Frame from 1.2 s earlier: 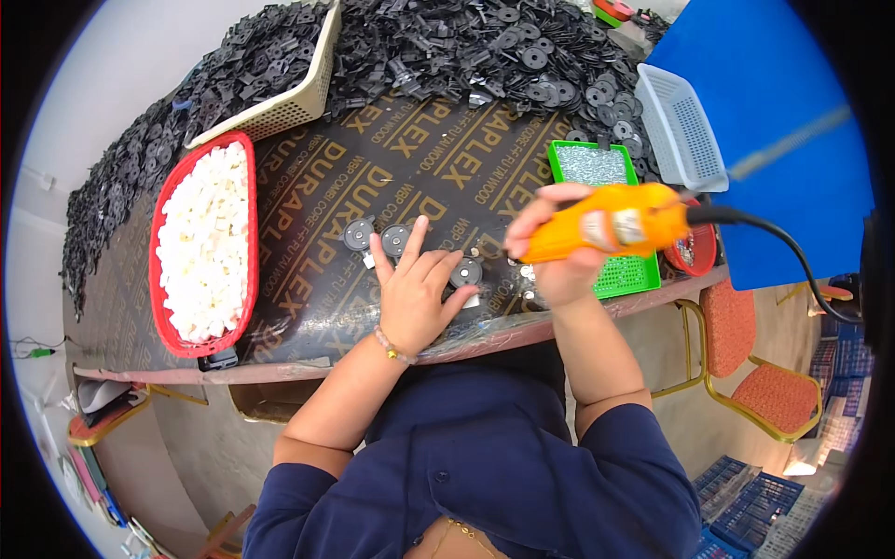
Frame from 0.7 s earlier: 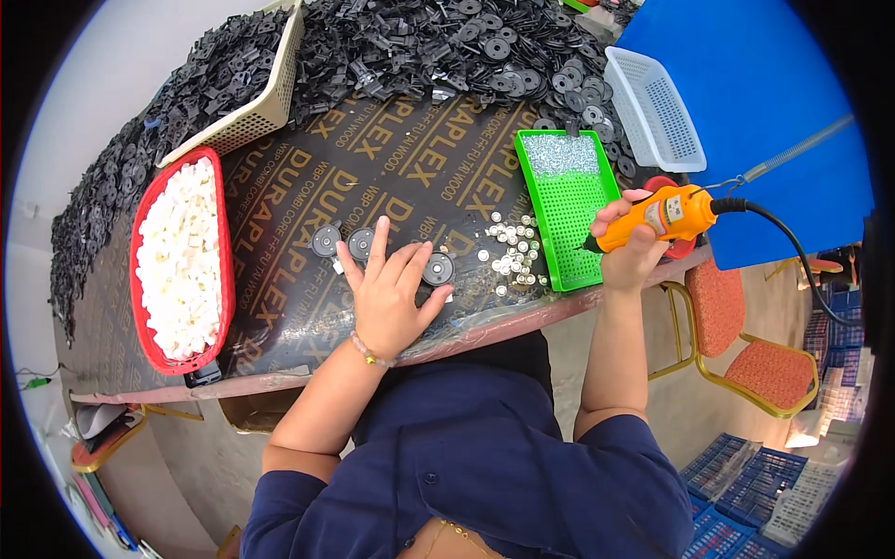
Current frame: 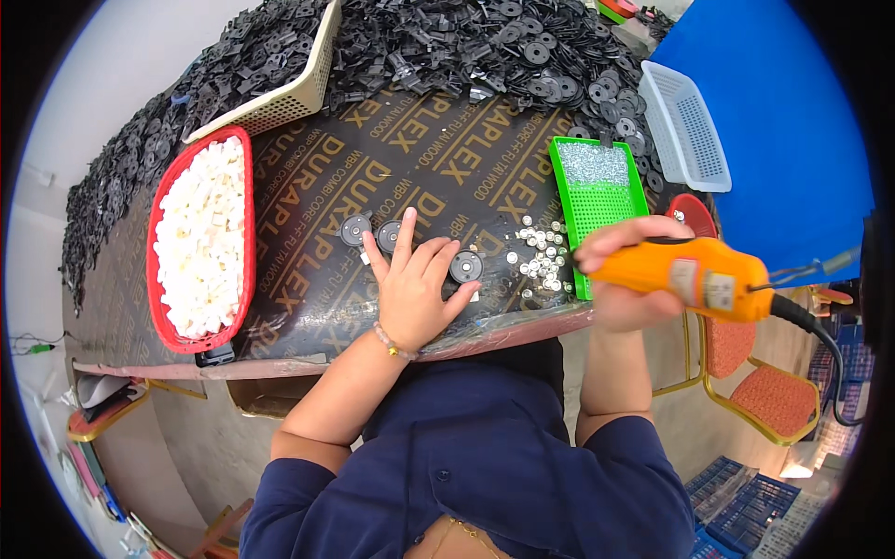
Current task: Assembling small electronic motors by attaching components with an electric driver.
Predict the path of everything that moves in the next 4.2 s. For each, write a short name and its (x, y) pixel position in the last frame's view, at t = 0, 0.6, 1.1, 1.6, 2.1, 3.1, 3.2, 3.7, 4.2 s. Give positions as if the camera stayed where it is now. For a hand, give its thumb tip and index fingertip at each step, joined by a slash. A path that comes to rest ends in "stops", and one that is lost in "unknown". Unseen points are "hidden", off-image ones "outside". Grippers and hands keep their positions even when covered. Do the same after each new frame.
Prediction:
orange electric screwdriver: (678, 274) (558, 226) (575, 250) (546, 228) (661, 231) (700, 284) (660, 283) (566, 254) (614, 248)
left hand: (474, 284)/(454, 247) (473, 284)/(457, 253) (458, 272)/(455, 262) (472, 285)/(458, 252) (476, 288)/(458, 253) (476, 285)/(462, 249) (475, 285)/(461, 250) (471, 286)/(464, 252) (463, 286)/(457, 255)
right hand: (681, 318)/(642, 217) (546, 268)/(501, 195) (575, 308)/(511, 213) (529, 273)/(490, 209) (664, 265)/(614, 191) (705, 318)/(671, 232) (663, 331)/(614, 234) (558, 302)/(511, 228) (615, 281)/(560, 204)

